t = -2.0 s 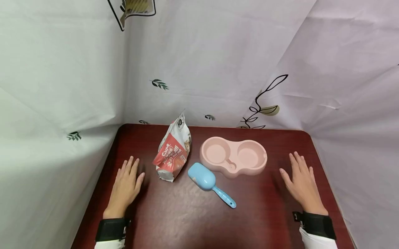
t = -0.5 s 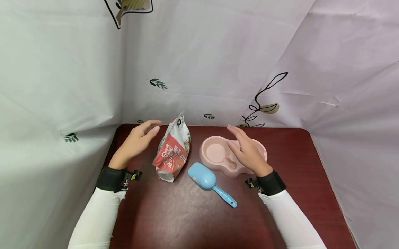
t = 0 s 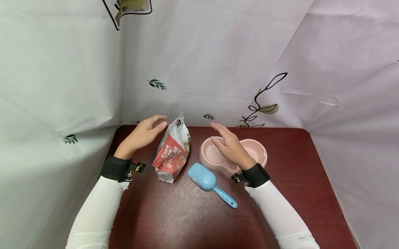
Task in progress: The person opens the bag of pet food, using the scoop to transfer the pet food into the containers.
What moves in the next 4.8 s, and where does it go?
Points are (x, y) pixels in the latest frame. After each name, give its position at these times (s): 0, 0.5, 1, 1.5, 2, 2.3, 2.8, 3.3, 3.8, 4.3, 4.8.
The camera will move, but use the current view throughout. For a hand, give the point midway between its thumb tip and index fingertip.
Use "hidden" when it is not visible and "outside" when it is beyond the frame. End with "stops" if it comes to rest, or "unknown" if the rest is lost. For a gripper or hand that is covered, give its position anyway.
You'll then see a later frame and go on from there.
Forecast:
left hand: (166, 120) (174, 118) (177, 117) (178, 117) (181, 118) (182, 117) (178, 118) (176, 118) (176, 118) (179, 119) (177, 123)
right hand: (212, 132) (195, 127) (184, 120) (182, 118) (180, 116) (179, 116) (179, 117) (180, 119) (178, 123) stops

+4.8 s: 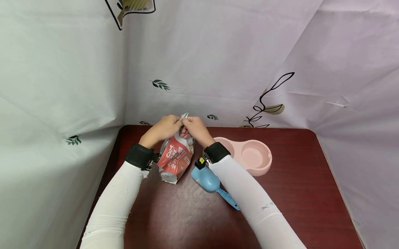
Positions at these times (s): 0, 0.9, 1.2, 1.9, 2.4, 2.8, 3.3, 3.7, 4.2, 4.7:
left hand: (180, 124) (178, 124) (177, 124) (171, 133) (171, 132) (166, 130) (163, 129) (162, 128) (173, 119) (176, 123)
right hand: (182, 125) (181, 130) (182, 130) (179, 137) (183, 137) (187, 137) (192, 137) (200, 133) (199, 131) (186, 114)

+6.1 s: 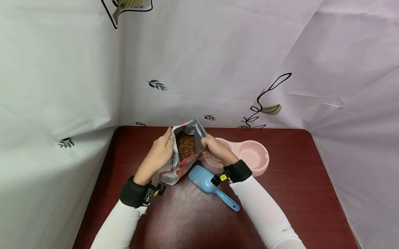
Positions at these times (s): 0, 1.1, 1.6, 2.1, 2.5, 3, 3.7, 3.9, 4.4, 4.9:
red and white pet food bag: (181, 151) (174, 145) (170, 145) stops
right hand: (201, 137) (193, 149) (193, 150) (191, 152) (191, 149) (193, 151) (208, 161) (217, 177) (227, 198) (219, 199)

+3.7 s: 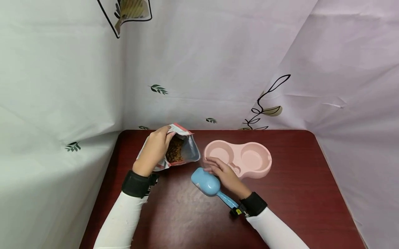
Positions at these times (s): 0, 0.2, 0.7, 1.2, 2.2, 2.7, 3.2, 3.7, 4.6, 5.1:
right hand: (209, 163) (219, 179) (229, 200) (221, 201) (222, 202) (219, 199) (239, 190) (250, 185) (223, 204) (220, 202)

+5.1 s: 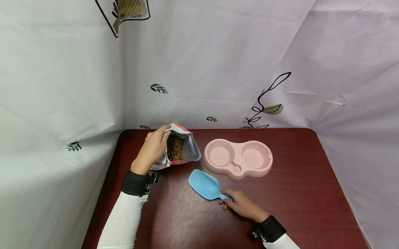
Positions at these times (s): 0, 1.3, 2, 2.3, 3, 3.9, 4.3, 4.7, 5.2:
blue plastic scoop: (213, 190) (222, 178) (232, 157) (222, 152) (209, 147) (203, 154) (198, 155) (196, 154) (194, 155)
left hand: (171, 128) (171, 128) (172, 129) (172, 128) (173, 130) (175, 130) (178, 134) (180, 134) (186, 138)
right hand: (221, 200) (231, 192) (245, 171) (235, 164) (221, 156) (213, 162) (207, 163) (203, 161) (204, 165)

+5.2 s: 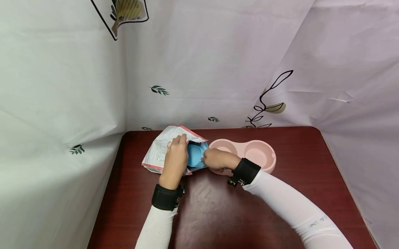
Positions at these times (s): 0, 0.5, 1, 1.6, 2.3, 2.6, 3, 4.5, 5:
blue plastic scoop: (196, 156) (195, 159) (194, 160) (191, 160) (192, 159) (196, 158) (198, 156) (203, 150) (231, 148)
left hand: (187, 139) (189, 141) (189, 143) (188, 142) (185, 140) (183, 138) (183, 137) (167, 125) (163, 124)
right hand: (206, 165) (201, 166) (196, 166) (192, 166) (198, 165) (203, 164) (207, 161) (216, 157) (244, 158)

